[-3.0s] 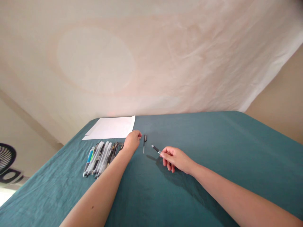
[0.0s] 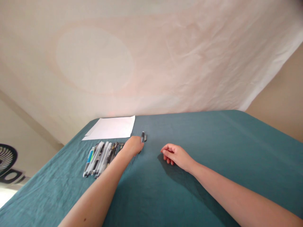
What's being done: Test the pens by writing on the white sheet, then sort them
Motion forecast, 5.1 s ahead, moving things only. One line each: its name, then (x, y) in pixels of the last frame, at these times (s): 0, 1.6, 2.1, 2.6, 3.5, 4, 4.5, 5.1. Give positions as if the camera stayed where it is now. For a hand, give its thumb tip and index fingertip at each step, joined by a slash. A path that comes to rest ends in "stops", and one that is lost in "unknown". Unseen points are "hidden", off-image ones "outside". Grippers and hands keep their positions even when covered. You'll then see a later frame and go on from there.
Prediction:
clear pen barrel with black grip: hidden (139, 141) (139, 141) (139, 141) (141, 135) (140, 136) (141, 132) (142, 133)

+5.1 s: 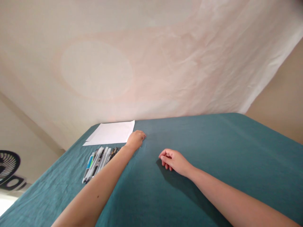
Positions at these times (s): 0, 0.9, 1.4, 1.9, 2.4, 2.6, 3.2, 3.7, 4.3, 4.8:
clear pen with black grip: hidden hidden hidden hidden hidden hidden (111, 164) (113, 157) (161, 154) (169, 161)
black pen cap: hidden hidden hidden hidden hidden hidden hidden (117, 147) (156, 151) (157, 160)
left hand: (141, 138)/(145, 138) (139, 136)/(139, 135) (145, 137)/(145, 135) (142, 136)/(143, 134) (129, 134)/(129, 135) (119, 147)/(120, 146) (116, 152)/(114, 153) (119, 151)/(115, 155) (158, 155)/(157, 154) (158, 161)/(160, 163)

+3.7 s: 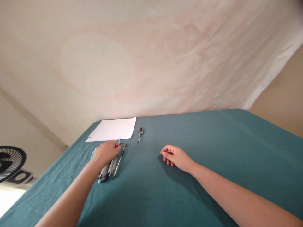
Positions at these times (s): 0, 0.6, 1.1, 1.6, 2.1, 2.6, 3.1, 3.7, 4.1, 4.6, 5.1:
clear pen with black grip: (116, 151) (164, 149) (173, 156) (174, 149) (164, 162) (164, 164) (165, 163) (166, 163) (166, 166) (165, 166) (168, 169)
black pen cap: (120, 142) (158, 146) (159, 154) (154, 149) hidden hidden hidden hidden hidden hidden (154, 149)
left hand: (121, 146)/(118, 150) (161, 150)/(159, 149) (160, 155)/(162, 158) (153, 150)/(154, 150) (157, 147)/(161, 147) (156, 148)/(160, 149) (156, 147)/(160, 146) (156, 147)/(160, 147) (155, 147)/(158, 146) (158, 148)/(160, 149) (138, 136)/(139, 138)
right hand: (163, 153)/(162, 155) (166, 150)/(163, 153) (163, 156)/(163, 159) (168, 149)/(166, 148) (162, 154)/(158, 159) (160, 159)/(161, 161) (161, 155)/(159, 161) (161, 154)/(160, 160) (161, 156)/(160, 161) (161, 156)/(161, 160) (161, 160)/(161, 165)

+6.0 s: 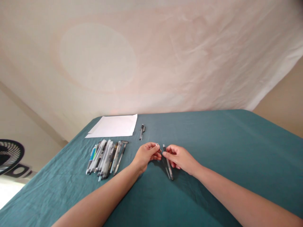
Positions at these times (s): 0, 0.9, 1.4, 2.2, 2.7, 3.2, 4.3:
clear pen with black grip: (168, 161) (156, 146) (152, 133) stops
thin ink refill: (164, 162) (154, 146) (151, 133) (150, 132) (150, 132) (150, 132) hidden
left hand: (161, 146)/(159, 148) (155, 133)/(155, 134) (153, 117)/(153, 119) (151, 121)/(149, 119) (149, 128)/(148, 128) (152, 124)/(154, 126) (151, 129)/(149, 126)
right hand: (164, 153)/(166, 156) (166, 147)/(166, 154) (165, 150)/(165, 156) stops

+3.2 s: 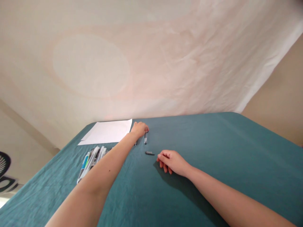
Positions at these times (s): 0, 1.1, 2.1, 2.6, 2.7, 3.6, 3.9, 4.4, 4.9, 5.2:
black pen cap: (150, 153) (150, 153) (150, 153) (150, 153) (150, 153) (150, 153) (150, 153) (155, 140) (149, 135) (147, 135)
left hand: (146, 130)/(148, 131) (145, 134)/(143, 132) (143, 133)/(144, 133) (142, 133)/(143, 133) (143, 134)/(144, 133) (147, 132)/(147, 132) (150, 137)/(150, 136) (154, 140)/(156, 142) (148, 134)/(150, 137) (130, 133)/(133, 133)

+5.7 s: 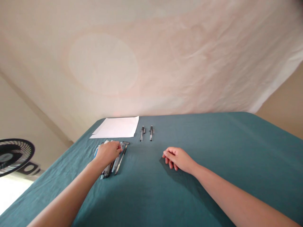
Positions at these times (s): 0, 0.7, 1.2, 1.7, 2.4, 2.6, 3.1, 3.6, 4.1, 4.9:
translucent white pen: hidden (117, 158) (155, 155) (170, 159) (164, 151) (165, 149) (165, 152) (165, 148) (163, 146) (164, 149)
left hand: (120, 148)/(119, 149) (126, 146)/(122, 149) (153, 144)/(152, 146) (158, 148)/(158, 147) (156, 151)/(160, 148) (155, 150)/(159, 147) (156, 152)/(159, 156) (155, 151)/(158, 153) (153, 147)/(153, 153) (154, 148)/(156, 153)
right hand: (164, 153)/(164, 158) (164, 153)/(164, 158) (165, 150)/(164, 156) (164, 153)/(166, 159) (174, 149)/(173, 156) (176, 148)/(176, 156) (174, 145)/(180, 152) (175, 143)/(180, 150) (174, 145)/(174, 150) (173, 148)/(174, 151)

